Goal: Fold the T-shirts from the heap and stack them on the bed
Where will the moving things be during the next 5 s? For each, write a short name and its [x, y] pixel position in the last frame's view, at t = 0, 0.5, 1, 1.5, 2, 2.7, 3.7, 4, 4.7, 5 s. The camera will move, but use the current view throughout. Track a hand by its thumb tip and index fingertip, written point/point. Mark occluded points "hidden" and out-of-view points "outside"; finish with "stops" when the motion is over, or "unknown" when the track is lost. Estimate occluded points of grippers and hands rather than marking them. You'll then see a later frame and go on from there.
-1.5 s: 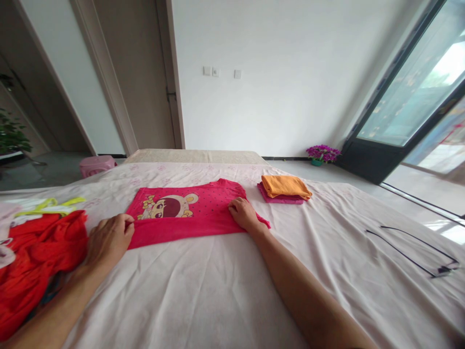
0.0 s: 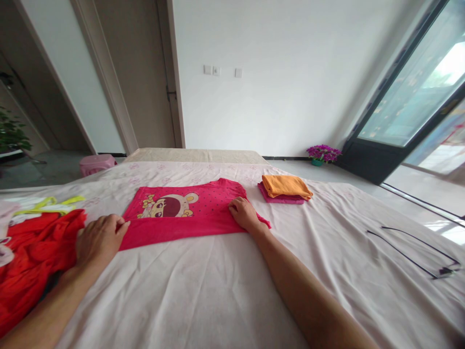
left hand: [127, 222]/[121, 224] [125, 220]/[122, 221] [144, 227]/[148, 220] [143, 227]/[147, 217] stops
right hand: [231, 208]/[230, 210] [231, 208]/[230, 209] [231, 208]/[230, 210] [231, 208]/[230, 209] [231, 208]/[230, 209] [231, 207]/[230, 210] [229, 207]/[227, 202] [228, 208]/[231, 199] [229, 208]/[230, 198] [240, 194]/[240, 198]

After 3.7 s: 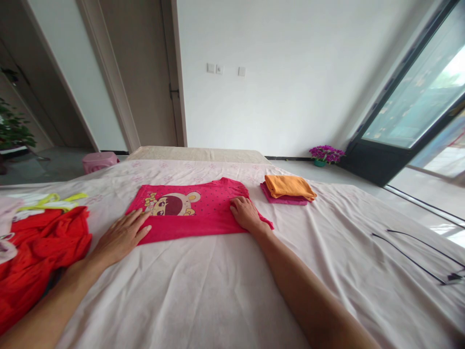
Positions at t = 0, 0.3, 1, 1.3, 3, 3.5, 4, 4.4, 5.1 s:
pink T-shirt with cartoon print: [193, 211] [192, 211] [192, 211] [194, 211] [195, 216] [190, 220] stops
left hand: [147, 228]/[149, 214] [147, 228]/[149, 214] [147, 228]/[149, 214] [147, 228]/[149, 213] [143, 223]/[147, 210] [135, 208]/[145, 198] [125, 217]/[126, 213] [138, 217]/[142, 214] [126, 223]/[129, 218]
right hand: [231, 207]/[230, 202] [230, 207]/[233, 198] [231, 207]/[232, 198] [243, 194]/[242, 197] [249, 211]/[236, 207] [251, 220]/[240, 202] [255, 213]/[247, 198] [256, 216]/[245, 203] [253, 220]/[243, 207]

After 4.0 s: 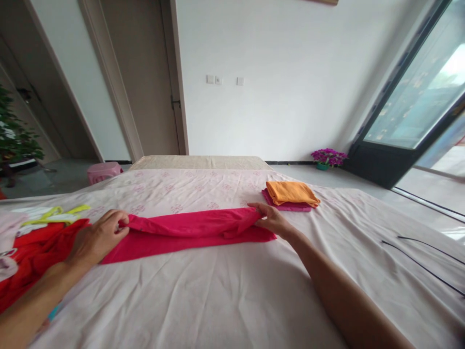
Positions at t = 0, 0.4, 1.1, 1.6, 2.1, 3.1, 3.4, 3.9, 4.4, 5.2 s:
left hand: [126, 229]/[127, 225] [138, 229]/[142, 226] [126, 235]/[130, 230] [119, 239]/[123, 235] [119, 244]/[124, 236] [115, 242]/[119, 237] [114, 241]/[118, 237] [112, 242]/[115, 241] [105, 242]/[116, 243] [130, 217]/[127, 218]
right hand: [257, 222]/[248, 206] [257, 225]/[247, 212] [255, 229]/[245, 216] [259, 232]/[252, 231] [259, 222]/[254, 221] [263, 232]/[254, 233] [263, 215]/[257, 212] [264, 221]/[254, 218] [255, 230]/[245, 230] [243, 230]/[242, 233]

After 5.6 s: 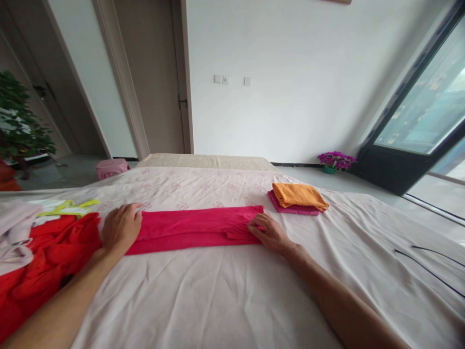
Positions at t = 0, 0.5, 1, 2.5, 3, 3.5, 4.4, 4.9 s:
left hand: [141, 212]/[143, 207] [166, 226]/[165, 212] [163, 225]/[161, 211] [128, 218]/[126, 228] unknown
right hand: [250, 226]/[250, 231] [246, 233]/[241, 219] [248, 228]/[244, 214] [247, 228]/[244, 215] [248, 231]/[244, 221] [263, 218]/[259, 215] [241, 228]/[239, 229] [222, 226]/[222, 230]

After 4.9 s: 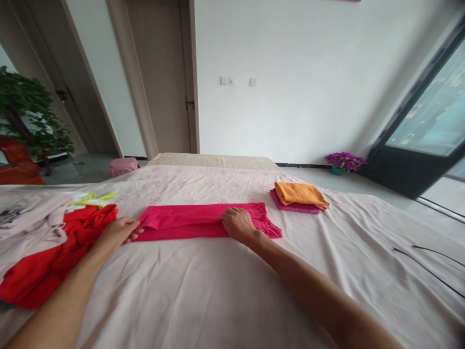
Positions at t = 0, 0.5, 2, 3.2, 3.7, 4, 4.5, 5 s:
pink T-shirt with cartoon print: [203, 221] [204, 221] [217, 220] [241, 217] [243, 220] [242, 220] [241, 221] [226, 223]
left hand: [145, 219]/[139, 225] [138, 223]/[135, 219] [190, 209]/[188, 204] [222, 230]/[225, 218] [224, 235]/[228, 226] [222, 232]/[226, 228] [221, 216]/[218, 214] [207, 213]/[205, 214]
right hand: [225, 220]/[225, 223] [230, 226]/[224, 220] [228, 226]/[221, 225] [264, 209]/[254, 200] unknown

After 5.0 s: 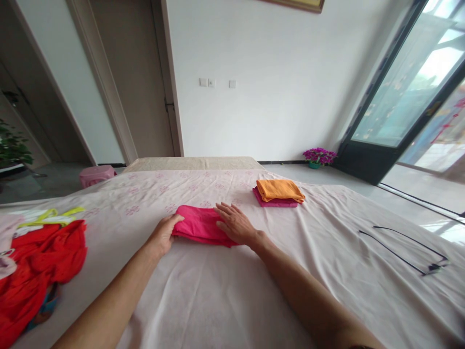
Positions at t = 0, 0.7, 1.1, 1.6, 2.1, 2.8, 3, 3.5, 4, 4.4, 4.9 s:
pink T-shirt with cartoon print: [209, 226] [220, 228] stops
left hand: [187, 218]/[186, 219] [224, 218]/[220, 207] [218, 223]/[221, 212] [237, 248]/[238, 232] unknown
right hand: [217, 224]/[213, 210] [226, 201]/[216, 205] [227, 215]/[223, 205] [228, 214]/[220, 210] [230, 218]/[224, 217] [225, 251]/[210, 221] [221, 246]/[210, 223] [219, 240]/[213, 226] [223, 239]/[213, 225] [226, 237]/[214, 225] [220, 242]/[215, 226]

